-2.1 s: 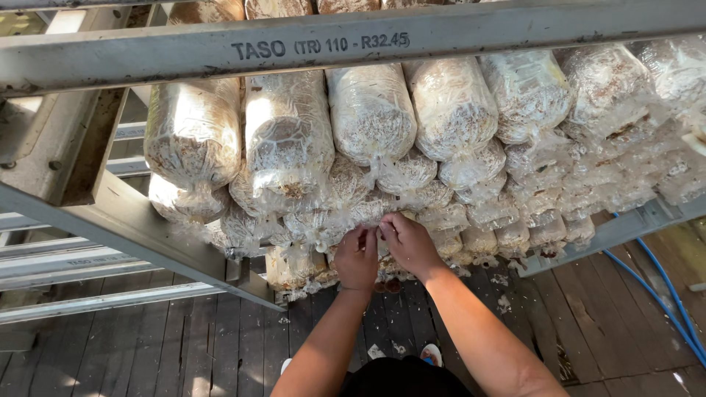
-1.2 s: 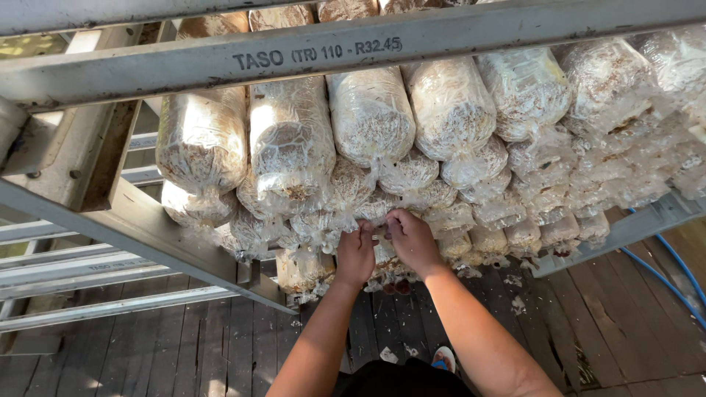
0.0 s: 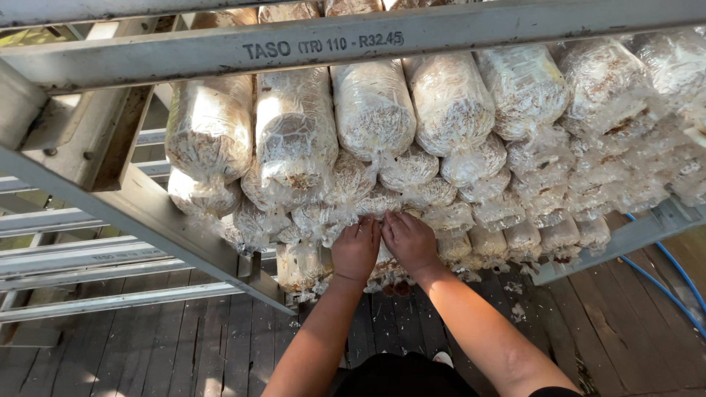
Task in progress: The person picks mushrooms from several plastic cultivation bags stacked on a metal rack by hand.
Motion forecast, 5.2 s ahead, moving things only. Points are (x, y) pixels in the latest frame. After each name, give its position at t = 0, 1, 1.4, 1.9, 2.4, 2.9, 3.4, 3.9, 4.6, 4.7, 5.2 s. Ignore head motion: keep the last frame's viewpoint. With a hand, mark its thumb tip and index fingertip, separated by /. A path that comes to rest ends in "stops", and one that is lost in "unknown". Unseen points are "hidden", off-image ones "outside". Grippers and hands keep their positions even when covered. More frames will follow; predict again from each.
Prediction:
left hand: (376, 223)/(370, 219) (367, 224)/(367, 217) (371, 220)/(365, 219) (367, 220)/(364, 229) (383, 232)/(382, 228) (395, 226)/(394, 225) (400, 226)/(397, 227) (394, 230)/(394, 224) (381, 232)/(382, 233) (381, 227)/(382, 232) (379, 226)/(381, 233)
right hand: (387, 219)/(386, 215) (375, 219)/(376, 209) (379, 214)/(377, 209) (388, 214)/(384, 205) (394, 229)/(395, 223) (400, 220)/(395, 218) (401, 222)/(395, 217) (398, 221)/(397, 222) (390, 223)/(389, 229) stops

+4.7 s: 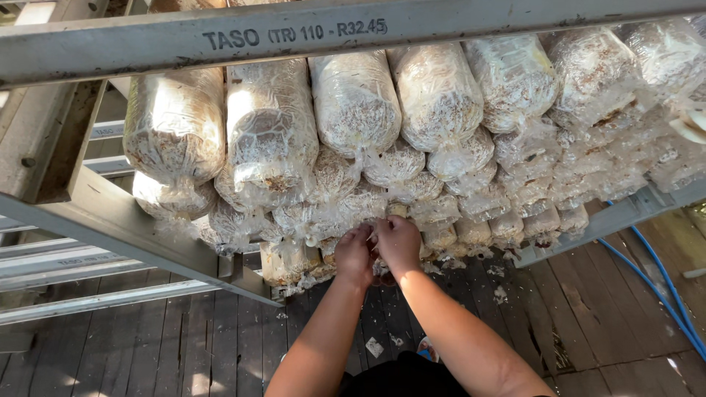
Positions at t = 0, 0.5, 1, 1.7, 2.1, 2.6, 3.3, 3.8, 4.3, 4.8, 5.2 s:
plastic mushroom cultivation bag: (371, 228) (368, 226) (369, 227) (369, 230) (368, 229) (363, 232) (358, 232) (356, 231) (352, 229) (350, 228) (356, 229)
left hand: (368, 225)/(369, 230) (365, 224)/(367, 231) (366, 224)/(363, 230) (359, 232)/(359, 233) (363, 228)/(362, 230) (356, 230)/(358, 230) (347, 232)/(343, 226) (340, 229)/(342, 226) (338, 226)/(344, 222) (337, 229)/(336, 223) (347, 229)/(339, 223)
right hand: (381, 223)/(379, 228) (378, 225)/(375, 231) (374, 223)/(372, 235) (374, 227)/(376, 233) (370, 225)/(373, 232) (367, 237)/(370, 240) (360, 230)/(361, 238) (360, 234)/(362, 244) (351, 229)/(344, 228) (348, 232)/(342, 229) (362, 240)/(359, 241)

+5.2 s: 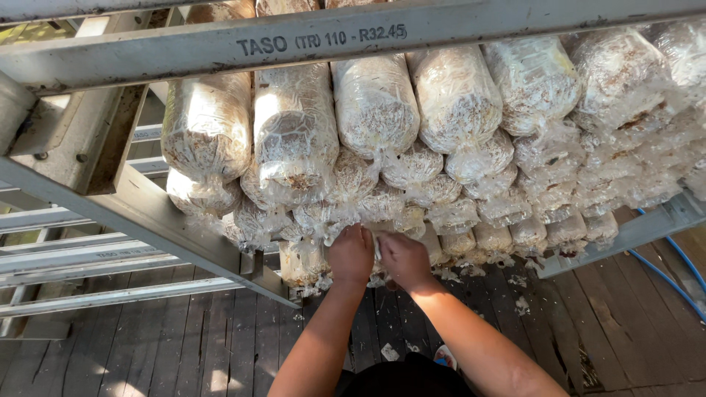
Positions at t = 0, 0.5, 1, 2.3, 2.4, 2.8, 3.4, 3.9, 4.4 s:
plastic mushroom cultivation bag: (373, 229) (373, 227) (373, 228) (388, 231) (387, 230) (385, 227) (384, 228) (391, 222) (391, 222)
left hand: (363, 230)/(356, 224) (361, 225)/(357, 227) (357, 226)/(355, 235) (377, 233)/(388, 245) (373, 237)/(382, 245) (377, 227)/(371, 215) (361, 224)/(359, 228) (446, 226)/(446, 226) (452, 208)/(448, 207)
right hand: (378, 240)/(375, 241) (383, 216)/(377, 211) (384, 216)/(380, 210) (400, 225)/(398, 241) (405, 225)/(407, 238) (393, 218)/(396, 212) (403, 214)/(402, 212) (454, 212)/(450, 210) (457, 206)/(457, 202)

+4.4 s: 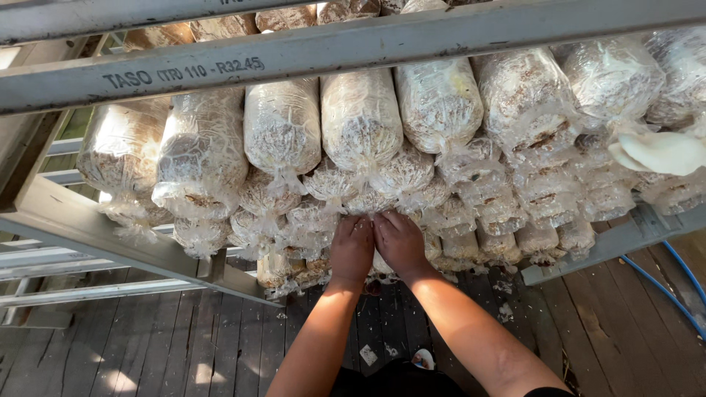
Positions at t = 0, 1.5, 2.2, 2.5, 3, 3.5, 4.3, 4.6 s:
left hand: (370, 223)/(367, 221) (365, 228)/(372, 232) (369, 227)/(370, 233) (365, 227)/(367, 224) (367, 228)/(358, 230) (364, 229)/(352, 228) (358, 227)/(352, 222) (358, 223)/(357, 219)
right hand: (375, 221)/(375, 217) (373, 226)/(373, 234) (370, 222)/(368, 229) (374, 226)/(373, 227) (378, 225)/(383, 222) (386, 221)/(394, 212) (383, 220)/(380, 214) (384, 218)/(377, 212)

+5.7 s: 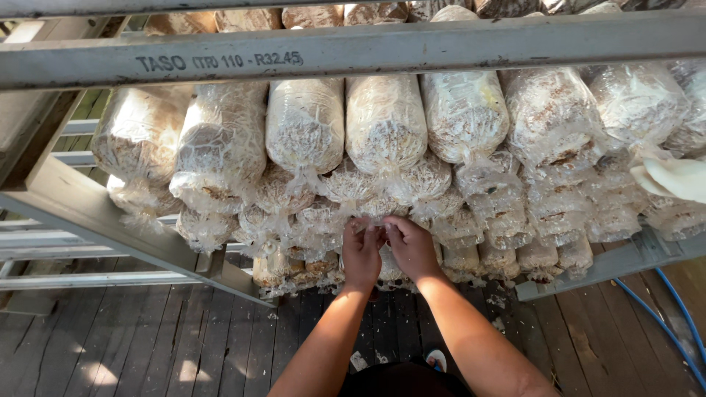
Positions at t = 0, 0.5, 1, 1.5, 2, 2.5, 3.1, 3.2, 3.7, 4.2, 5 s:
left hand: (369, 229)/(371, 218) (365, 219)/(370, 222) (363, 222)/(365, 228) (363, 225)/(371, 226) (383, 222)/(376, 217) (381, 221)/(376, 220) (373, 224)/(374, 214) (373, 224)/(373, 213) (388, 230)/(387, 228) (394, 223)/(396, 222) (395, 227)/(391, 221)
right hand: (388, 225)/(380, 221) (389, 220)/(383, 221) (397, 213)/(398, 219) (391, 222)/(390, 214) (391, 221)/(389, 213) (387, 227)/(385, 217) (388, 218)/(389, 217) (389, 219)/(390, 217) (399, 225)/(398, 221) stops

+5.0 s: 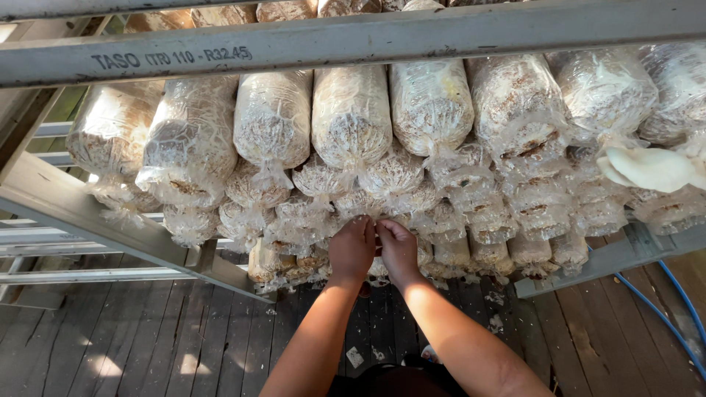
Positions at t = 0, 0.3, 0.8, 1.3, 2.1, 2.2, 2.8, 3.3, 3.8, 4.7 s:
plastic mushroom cultivation bag: (372, 225) (369, 226) (365, 229) (359, 226) stops
left hand: (370, 222)/(368, 216) (372, 227)/(373, 222) (360, 231)/(360, 229) (354, 228)/(358, 232) (357, 225)/(359, 233) (357, 224)/(358, 230) (355, 225)/(355, 225) (349, 226)/(353, 223) (348, 226)/(350, 222) (345, 223)/(345, 224)
right hand: (376, 222)/(371, 222) (377, 227)/(377, 223) (369, 225)/(366, 224) (365, 226)/(362, 233) (363, 229)/(364, 228) (365, 229)/(364, 228) (364, 227)/(365, 226) (356, 227)/(355, 225) (356, 223)/(351, 222) (363, 233)/(354, 222)

